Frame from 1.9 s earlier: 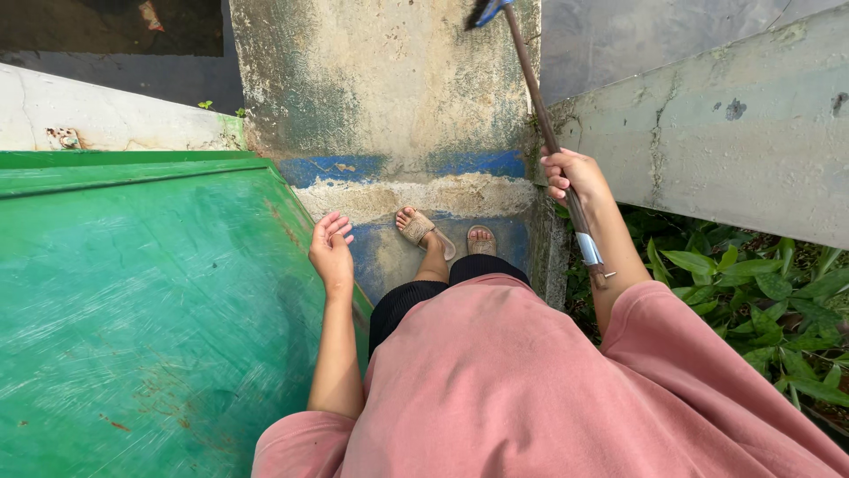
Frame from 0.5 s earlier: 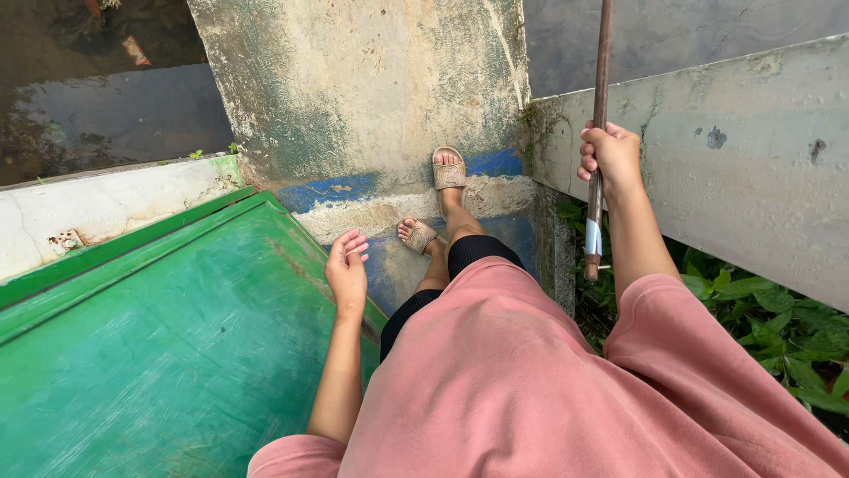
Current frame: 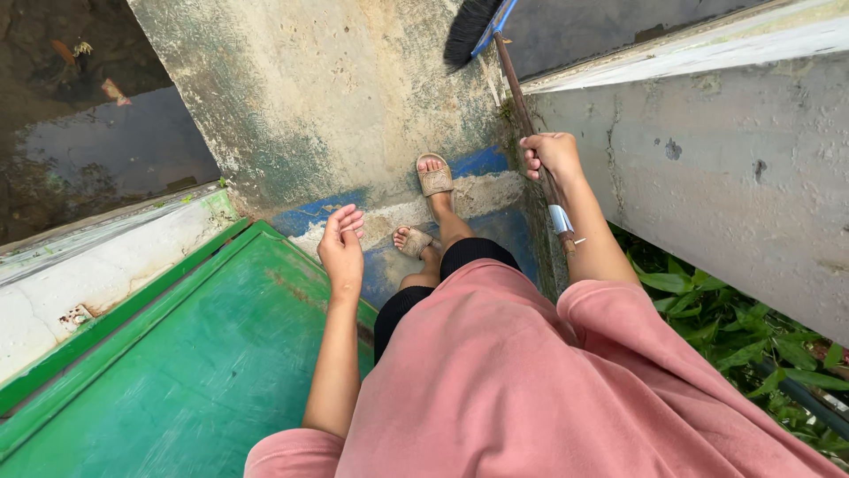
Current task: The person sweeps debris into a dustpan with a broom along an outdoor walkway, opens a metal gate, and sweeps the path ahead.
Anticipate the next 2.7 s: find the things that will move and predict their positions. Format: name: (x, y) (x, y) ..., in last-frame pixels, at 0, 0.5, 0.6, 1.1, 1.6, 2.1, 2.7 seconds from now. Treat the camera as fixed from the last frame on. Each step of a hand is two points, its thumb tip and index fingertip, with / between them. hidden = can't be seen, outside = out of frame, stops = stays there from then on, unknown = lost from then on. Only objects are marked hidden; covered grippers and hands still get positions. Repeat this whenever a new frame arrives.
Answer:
blue broom with wooden handle: (519, 104) (591, 83) (555, 99) (563, 65) (529, 106) (596, 56) (573, 53)
left hand: (347, 228)/(351, 207) (357, 222)/(365, 203) (357, 217)/(365, 199) (346, 237)/(354, 218) (368, 207)/(378, 191) (385, 189)/(396, 171) (386, 168)/(395, 154)
right hand: (525, 148)/(528, 153) (579, 134)/(580, 123) (555, 164)/(554, 159) (544, 101)/(546, 102) (526, 176)/(524, 175) (579, 106)/(578, 98) (557, 109)/(555, 104)

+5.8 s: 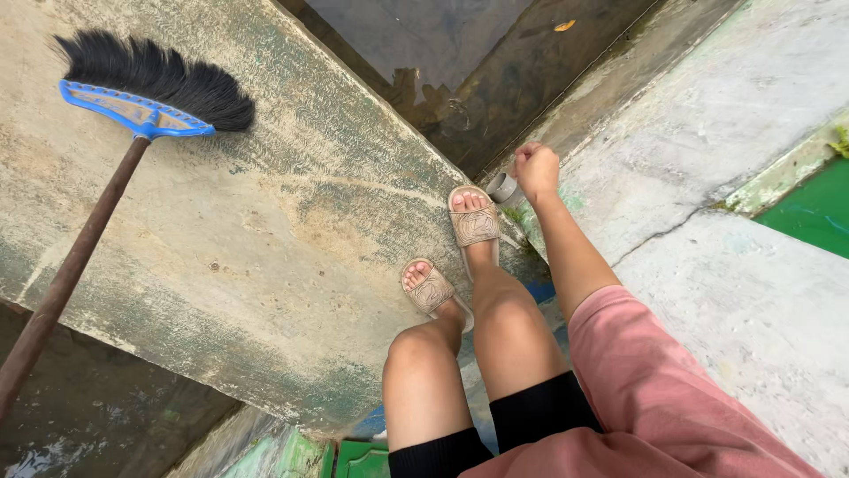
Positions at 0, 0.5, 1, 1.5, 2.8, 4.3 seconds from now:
blue broom with wooden handle: hidden (208, 394) (374, 449) outside outside outside
right hand: (517, 156)/(515, 152) (306, 355)/(305, 367) outside/(420, 476) outside outside (26, 441)/(51, 408)

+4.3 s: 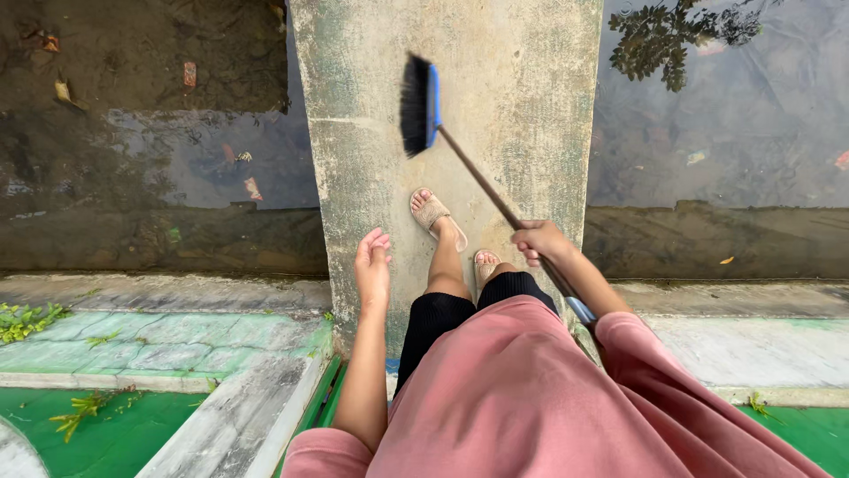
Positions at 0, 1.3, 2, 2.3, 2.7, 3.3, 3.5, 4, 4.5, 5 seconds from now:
blue broom with wooden handle: (488, 193) outside outside outside (347, 155) (476, 382) (399, 354) (332, 422) outside outside
left hand: (378, 244)/(380, 232) (412, 75)/(414, 69) (388, 114)/(388, 108) (398, 152)/(395, 144) (422, 267)/(416, 257) (514, 422)/(504, 415) (519, 434)/(509, 428) outside outside outside
right hand: (512, 240)/(508, 234) outside outside outside (390, 156)/(391, 155) (482, 357)/(483, 356) (408, 331)/(408, 327) (358, 425)/(353, 427) outside outside

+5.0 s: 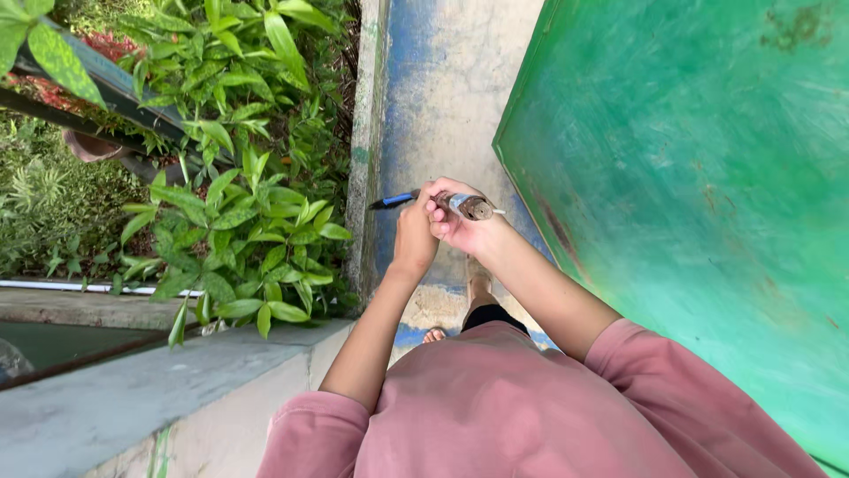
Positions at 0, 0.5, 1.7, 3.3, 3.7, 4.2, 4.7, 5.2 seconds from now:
blue broom with wooden handle: (427, 200) (449, 3) outside (489, 161) (455, 222) (470, 234) (508, 189) (612, 20)
green and blue metal gate: (690, 186) outside outside (510, 146) (519, 278) (535, 394) (539, 422) (539, 422)
left hand: (436, 206)/(439, 188) (455, 9)/(450, 4) outside (472, 148)/(477, 158) (438, 208)/(442, 215) (454, 227)/(458, 230) (497, 183)/(498, 188) (597, 33)/(609, 41)
right hand: (430, 189)/(433, 194) outside outside (272, 172)/(199, 130) (224, 340)/(132, 341) unknown

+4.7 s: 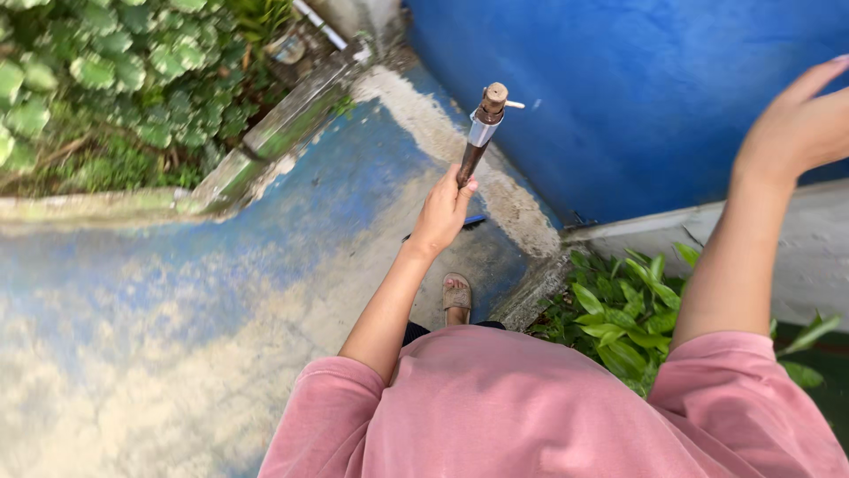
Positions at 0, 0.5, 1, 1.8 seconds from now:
blue broom with wooden handle: (466, 170) (230, 235) (38, 294) (56, 192)
left hand: (473, 180)/(467, 182) (247, 241)/(244, 225) (59, 299)/(49, 281) (13, 258)/outside
right hand: (757, 77)/(768, 76) (237, 260)/(210, 239) (16, 309)/(18, 297) (36, 174)/(43, 172)

